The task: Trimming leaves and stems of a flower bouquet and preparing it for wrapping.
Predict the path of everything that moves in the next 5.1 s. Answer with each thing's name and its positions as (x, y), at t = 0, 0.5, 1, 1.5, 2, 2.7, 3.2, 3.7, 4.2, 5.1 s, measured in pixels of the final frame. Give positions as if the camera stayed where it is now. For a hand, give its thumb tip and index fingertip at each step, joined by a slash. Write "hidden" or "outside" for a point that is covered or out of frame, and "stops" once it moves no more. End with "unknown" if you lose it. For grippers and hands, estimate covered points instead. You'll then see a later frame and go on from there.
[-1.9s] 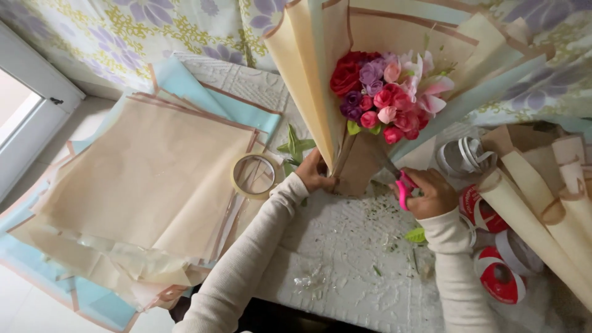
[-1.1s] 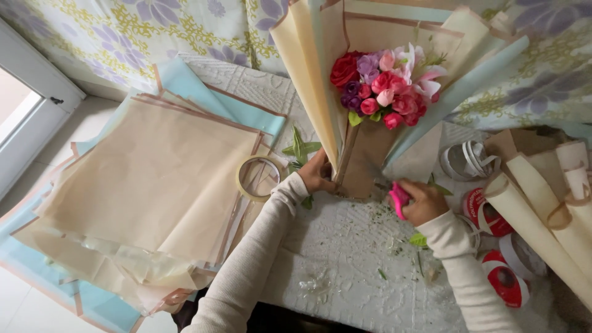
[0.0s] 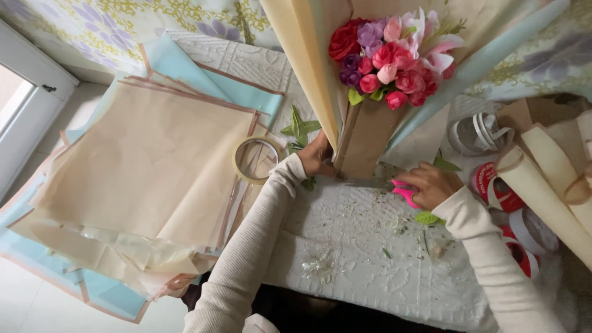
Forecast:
wrapped flower bouquet: (385, 78) (385, 84) (383, 82) (384, 88) (379, 73) (380, 74) (379, 76) (388, 85) (423, 105) (387, 112)
pink-handled scissors: (390, 186) (392, 186) (393, 189) (388, 194) (397, 178) (383, 193) (419, 164) (383, 178) (416, 177) (430, 159)
left hand: (340, 174)/(341, 116) (340, 175)/(340, 115) (340, 173)/(343, 118) (338, 174)/(340, 117) (342, 175)/(340, 114) (339, 177)/(339, 117) (339, 175)/(339, 118) (338, 175)/(339, 117) (344, 167)/(348, 117) (368, 153)/(352, 125)
right hand: (415, 192)/(398, 181) (425, 194)/(402, 180) (422, 192)/(401, 184) (416, 207)/(393, 190) (380, 192)/(393, 169) (381, 204)/(384, 189) (399, 169)/(412, 163) (376, 184)/(384, 174) (401, 183)/(438, 163) (402, 158)/(422, 150)

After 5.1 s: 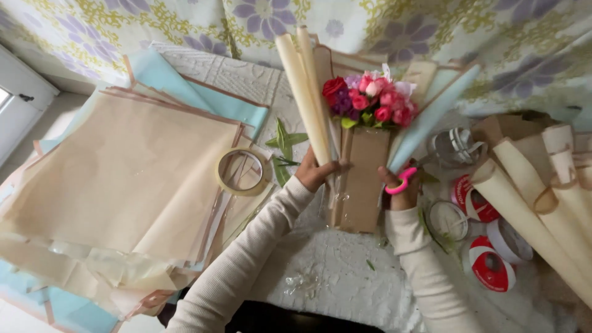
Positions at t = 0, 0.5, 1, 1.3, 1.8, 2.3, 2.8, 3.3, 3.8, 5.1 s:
pink-handled scissors: (411, 172) (430, 162) (419, 164) (398, 197) (412, 199) (412, 182) (457, 171) (422, 186) (409, 223) (416, 207)
green leaf sprig: (285, 140) (285, 140) (295, 130) (334, 152) (362, 177) (351, 186) (310, 166) (324, 163) (357, 180) (354, 229)
left hand: (351, 166)/(336, 138) (309, 140)/(282, 114) (287, 134)/(285, 131) (329, 163)/(325, 149) (358, 199)/(360, 189) (336, 175)/(336, 179) (296, 155)/(289, 160) (315, 157)/(314, 159) (340, 185)/(343, 180) (357, 208)/(363, 205)
right hand: (384, 171)/(403, 163) (410, 158)/(419, 161) (393, 163)/(416, 157) (357, 195)/(394, 178) (367, 192)/(393, 185) (387, 180)/(407, 179) (430, 169)/(452, 169) (385, 196)/(402, 186) (367, 211)/(393, 201) (379, 188)/(404, 193)

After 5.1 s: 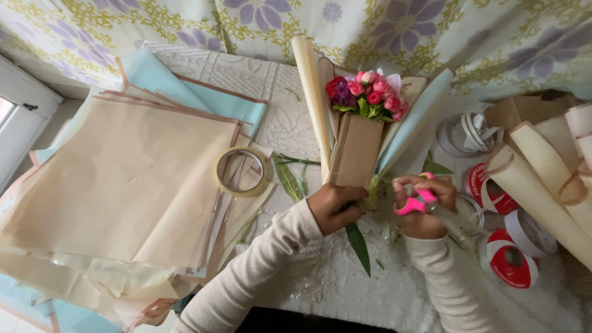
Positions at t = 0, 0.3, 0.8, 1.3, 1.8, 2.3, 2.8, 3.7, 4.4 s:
pink-handled scissors: (427, 203) (466, 189) (427, 179) (408, 209) (413, 216) (441, 195) (428, 187) (380, 192) (370, 196)
green leaf sprig: (360, 231) (337, 192) (304, 157) (346, 200) (357, 239) (346, 226) (264, 166) stops
thin green stem piece: hidden hidden hidden hidden hidden hidden (378, 192) (359, 175) (357, 178)
left hand: (363, 206)/(369, 203) (324, 169)/(332, 168) (294, 151)/(294, 143) (333, 191)/(341, 178) (352, 213)/(366, 193) (341, 203)/(359, 190) (323, 166)/(327, 143) (352, 173)/(352, 170) (357, 179)/(354, 171)
right hand: (386, 183)/(414, 189) (417, 176)/(447, 177) (382, 190)/(404, 180) (369, 211)/(385, 197) (364, 201)/(391, 197) (390, 188)/(417, 186) (385, 196)/(407, 187) (358, 223)/(376, 193) (353, 227)/(369, 206)

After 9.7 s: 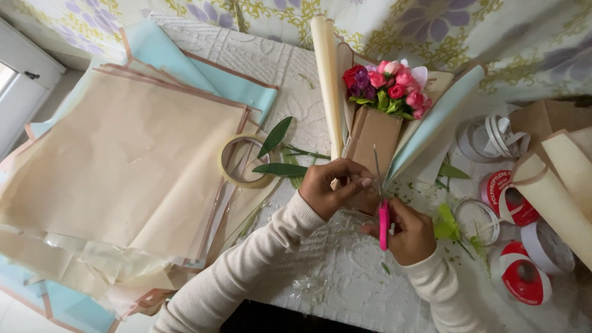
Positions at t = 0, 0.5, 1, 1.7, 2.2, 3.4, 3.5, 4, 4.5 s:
right hand: (362, 227)/(381, 217) (358, 233)/(380, 215) (357, 241)/(380, 214) (359, 241)/(381, 220) (362, 232)/(380, 218) (360, 240)/(379, 220) (359, 244)/(379, 221) (362, 227)/(387, 216) (361, 227)/(382, 215)

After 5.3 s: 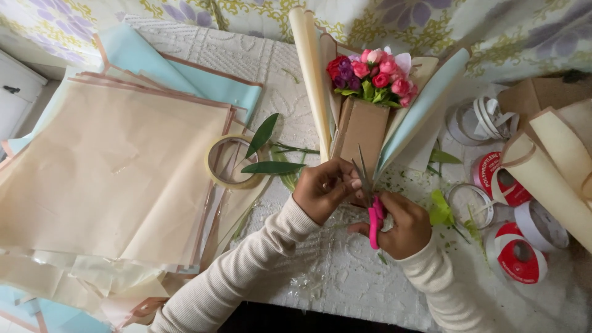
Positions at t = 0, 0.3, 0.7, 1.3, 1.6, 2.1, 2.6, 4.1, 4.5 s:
pink-handled scissors: (371, 197) (370, 196) (417, 174) (407, 185) (423, 182) (416, 185) (380, 209) (374, 203) (373, 207)
left hand: (368, 184)/(364, 180) (360, 181)/(357, 180) (357, 225)/(358, 223) (364, 225)/(359, 222) (341, 241)/(341, 236) (373, 234)/(370, 230) (361, 205)/(362, 199) stops
right hand: (346, 226)/(372, 205) (349, 226)/(372, 209) (386, 198)/(403, 177) (380, 212)/(394, 172) (388, 199)/(404, 169) (385, 209)/(398, 172) (360, 254)/(367, 210) (357, 243)/(368, 213) (356, 249)/(366, 216)

